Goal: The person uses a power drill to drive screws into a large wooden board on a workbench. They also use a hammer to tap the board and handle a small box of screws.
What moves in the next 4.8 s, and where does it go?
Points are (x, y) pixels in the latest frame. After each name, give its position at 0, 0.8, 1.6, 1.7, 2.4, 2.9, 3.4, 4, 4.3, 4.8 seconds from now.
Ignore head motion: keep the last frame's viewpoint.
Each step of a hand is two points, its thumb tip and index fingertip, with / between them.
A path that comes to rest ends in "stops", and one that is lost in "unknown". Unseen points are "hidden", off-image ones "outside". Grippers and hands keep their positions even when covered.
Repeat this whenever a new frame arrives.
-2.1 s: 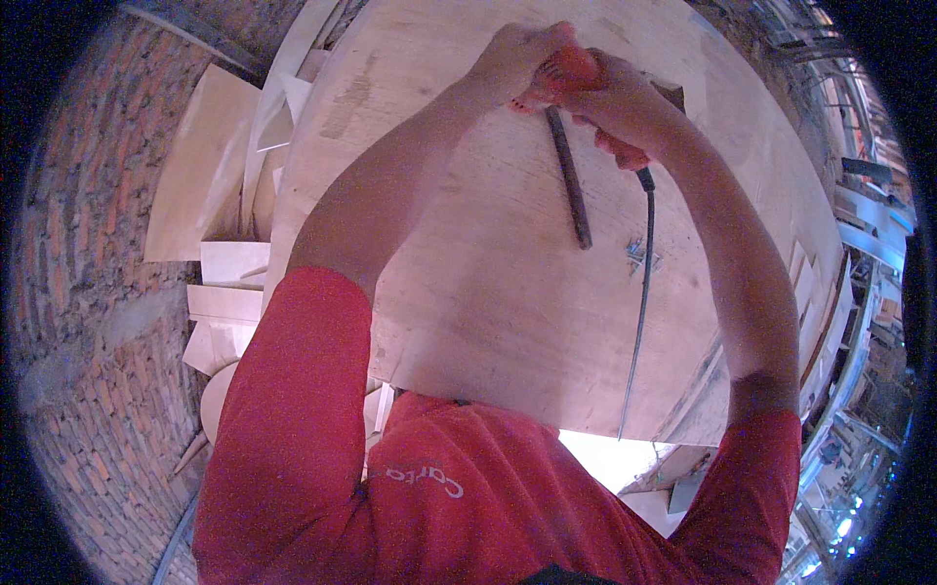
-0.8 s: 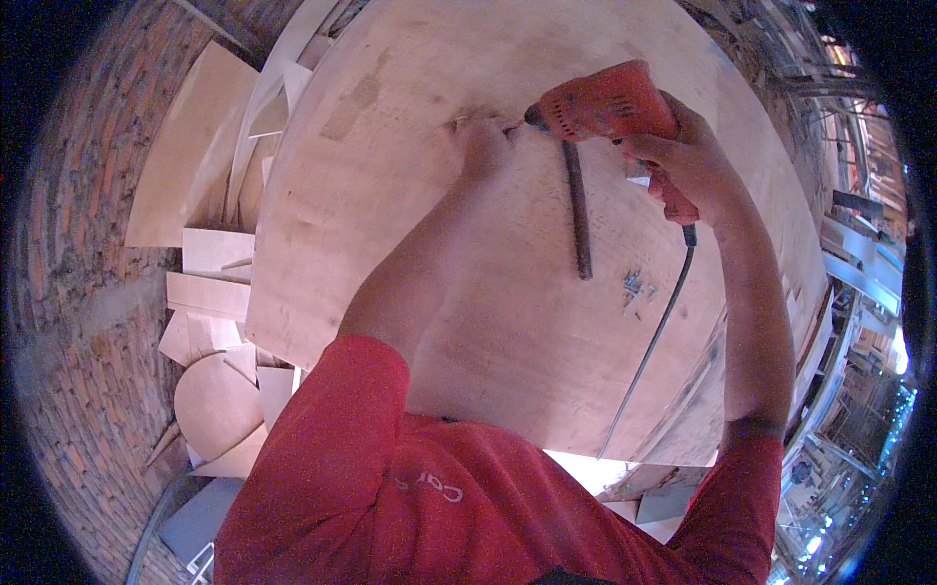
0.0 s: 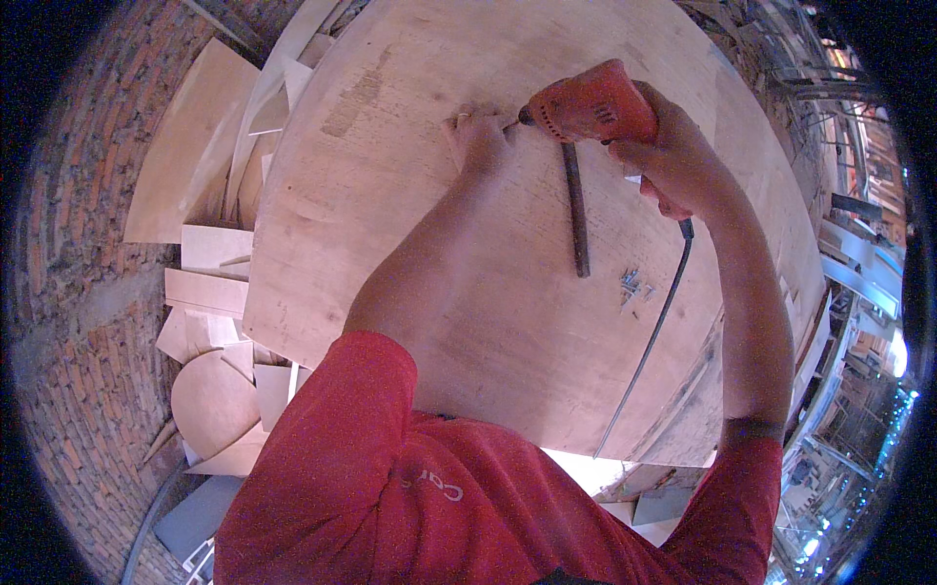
orange corded power drill: (597, 107) (589, 95) (583, 93) (582, 91) (545, 78) (510, 62) (581, 360) (551, 469) (657, 499) (712, 483)
left hand: (507, 126)/(500, 119) (575, 57)/(559, 74) (522, 21)/(566, 51) (515, 21)/(565, 49) (470, 28)/(529, 46) (463, 29)/(511, 40) (437, 305)/(459, 307) (594, 434)/(600, 434) (704, 491)/(700, 476) (749, 475)/(747, 468)
right hand: (609, 142)/(606, 87) (596, 135)/(589, 93) (590, 128)/(607, 116) (589, 129)/(610, 118) (568, 91)/(585, 112) (543, 132)/(540, 97) (556, 389)/(592, 345) (547, 518)/(569, 490) (563, 526)/(570, 520) outside

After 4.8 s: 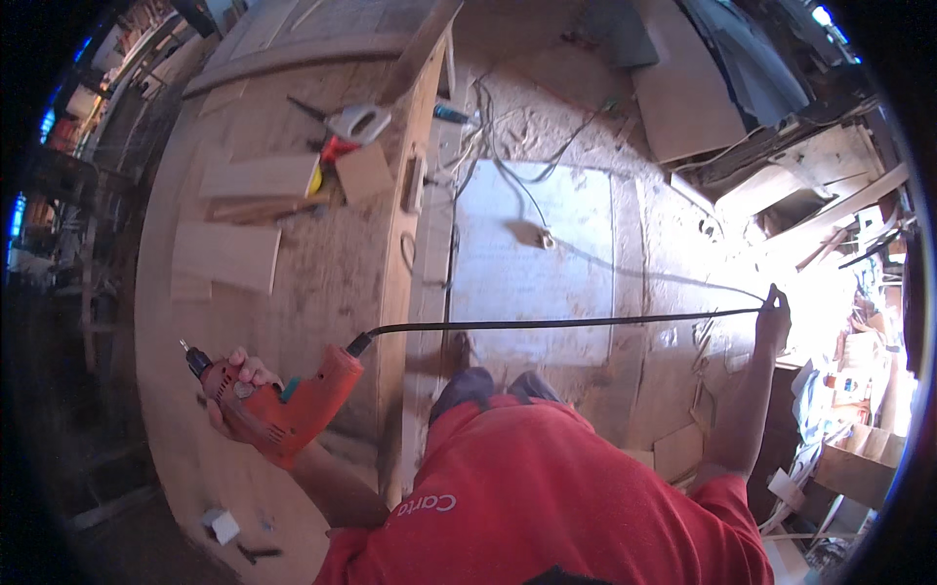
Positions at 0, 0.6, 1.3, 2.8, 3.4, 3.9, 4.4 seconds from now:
orange corded power drill: (278, 414) (409, 52) outside outside outside outside (235, 5)
left hand: (206, 407)/(219, 357) (365, 31)/(372, 20) outside outside outside outside (226, 8)/(223, 17)
right hand: (770, 289)/(769, 292) (825, 160)/(826, 157) outside outside outside outside outside

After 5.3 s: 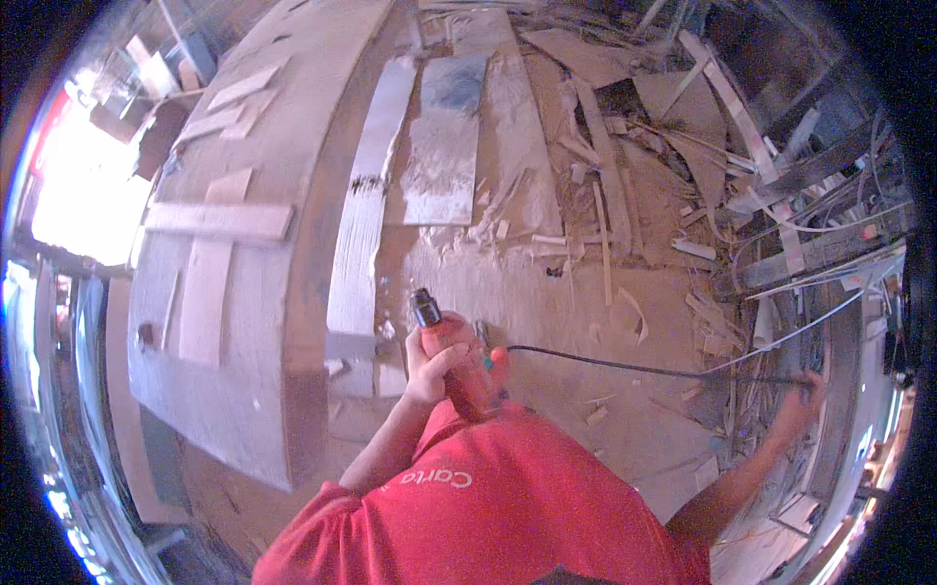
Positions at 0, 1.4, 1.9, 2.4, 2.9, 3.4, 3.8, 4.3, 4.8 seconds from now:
orange corded power drill: (464, 373) hidden (438, 215) (434, 151) (415, 160) (398, 169) (377, 167) (469, 95) (514, 83)
left hand: (460, 350)/(457, 324) (406, 221)/(394, 223) (410, 186)/(396, 194) (430, 130)/(422, 129) (420, 140)/(417, 138) (401, 143)/(395, 144) (365, 144)/(361, 144) (441, 67)/(446, 69) (490, 64)/(502, 74)
right hand: (790, 390)/(801, 377) (427, 130)/(388, 130) (460, 129)/(435, 123) (554, 36)/(541, 29) (715, 43)/(700, 14) (706, 53)/(689, 23) (716, 26)/outside (570, 82)/(575, 50) (536, 97)/(519, 63)

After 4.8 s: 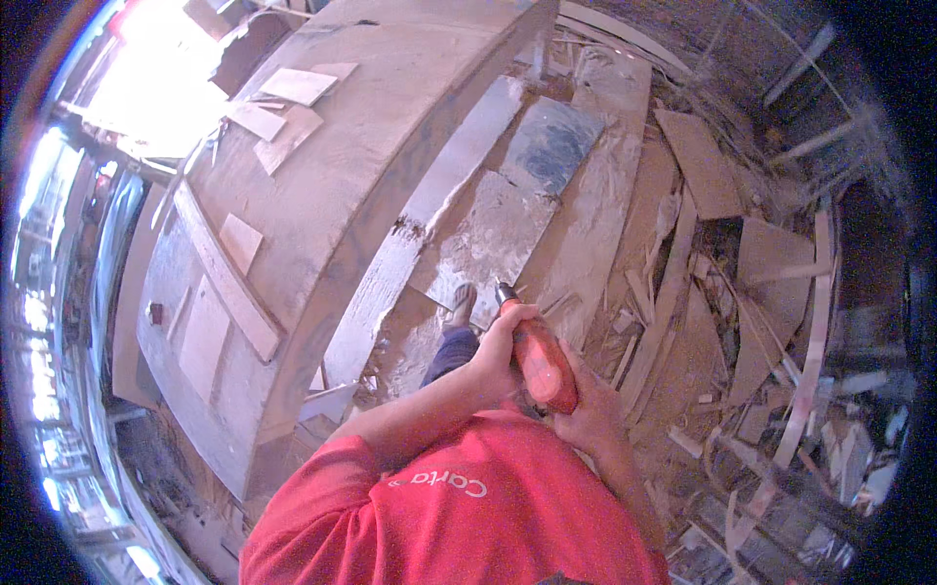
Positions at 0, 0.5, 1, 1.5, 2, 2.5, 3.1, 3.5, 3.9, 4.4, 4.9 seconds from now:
orange corded power drill: (540, 361) (625, 263) (641, 230) (651, 208) hidden hidden hidden (567, 125) (505, 3) outside outside
left hand: (534, 303)/(545, 317) (449, 202)/(445, 207) (430, 83)/(427, 85) (476, 40)/(475, 42) (471, 177)/(465, 185) (476, 162)/(473, 171) (574, 166)/(568, 176) (571, 137)/(559, 141) (511, 15)/(496, 15) outside (439, 30)/(417, 35)
right hand: (549, 400)/(565, 338) (632, 297)/(642, 268) (592, 324)/(598, 321) (634, 208)/(639, 212) (644, 157)/(648, 164) (623, 78)/(627, 83) (618, 51)/(620, 55) (638, 56)/(638, 59) (527, 7)/(506, 12) outside/(495, 1) outside

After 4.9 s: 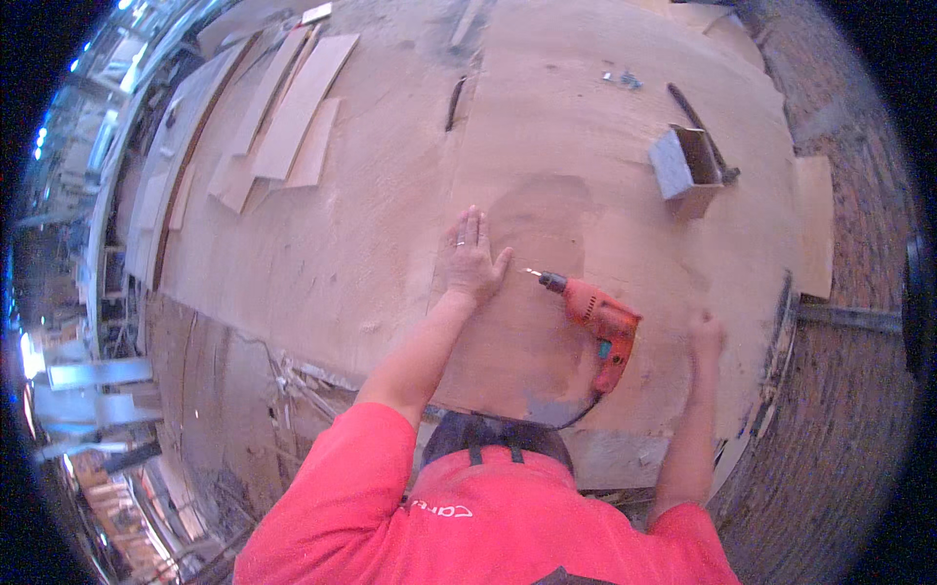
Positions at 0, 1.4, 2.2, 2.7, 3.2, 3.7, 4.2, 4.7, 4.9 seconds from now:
dark-handled hammer: (697, 126) (703, 316) (670, 417) (528, 447) (449, 443) (475, 361) (483, 256) (459, 207) (451, 197)
left hand: (509, 250)/(482, 215) (474, 251)/(460, 233) (351, 268)/(349, 264) (354, 252)/(357, 244) (415, 327)/(414, 319) (462, 192)/(458, 174) stops
right hand: (693, 303)/(694, 318) (727, 324)/(728, 309) (703, 408)/(713, 407) (610, 429)/(619, 424) (531, 433)/(543, 418) (518, 382)/(537, 362) (506, 284)/(523, 260) (489, 228)/(495, 196) (487, 226)/(483, 188)

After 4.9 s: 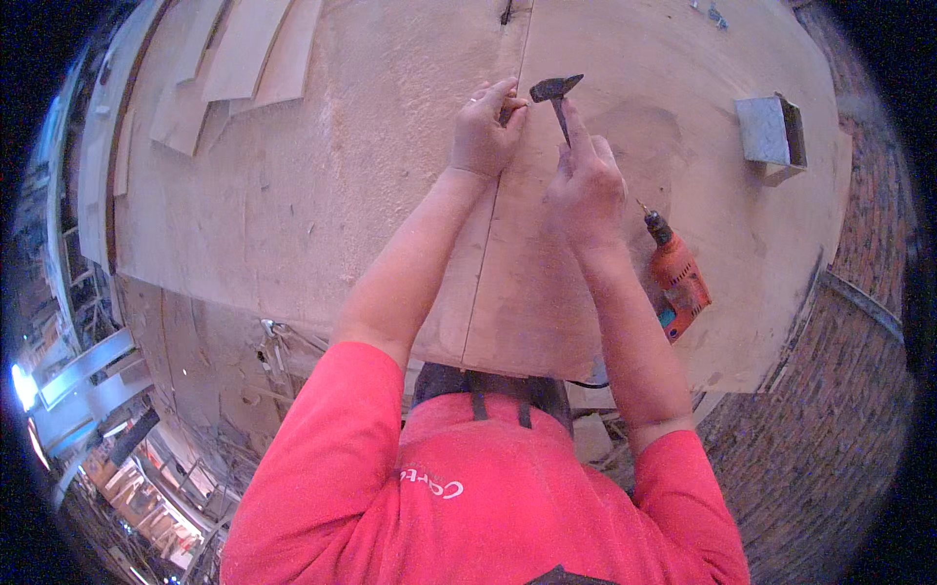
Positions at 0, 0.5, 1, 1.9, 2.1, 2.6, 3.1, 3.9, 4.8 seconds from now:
orange corded power drill: (679, 279) (679, 279) (679, 279) (678, 278) (668, 270) (642, 113) (583, 69) (584, 74) (557, 84)
dark-handled hammer: (562, 120) (543, 116) (650, 139) (703, 290) stops
small metal screw: (524, 102) (514, 103) (517, 105) hidden hidden hidden (491, 114) stops
left hand: (522, 107)/(515, 81) (517, 111)/(513, 88) (519, 112)/(512, 89) (508, 145)/(469, 115) stops
right hand: (568, 154)/(567, 103) (557, 155)/(552, 106) (646, 169)/(657, 134) (679, 298)/(675, 290) (683, 295)/(669, 291) (674, 153)/(680, 109) (635, 107)/(635, 66) (631, 110)/(632, 63) (614, 114)/(603, 45)

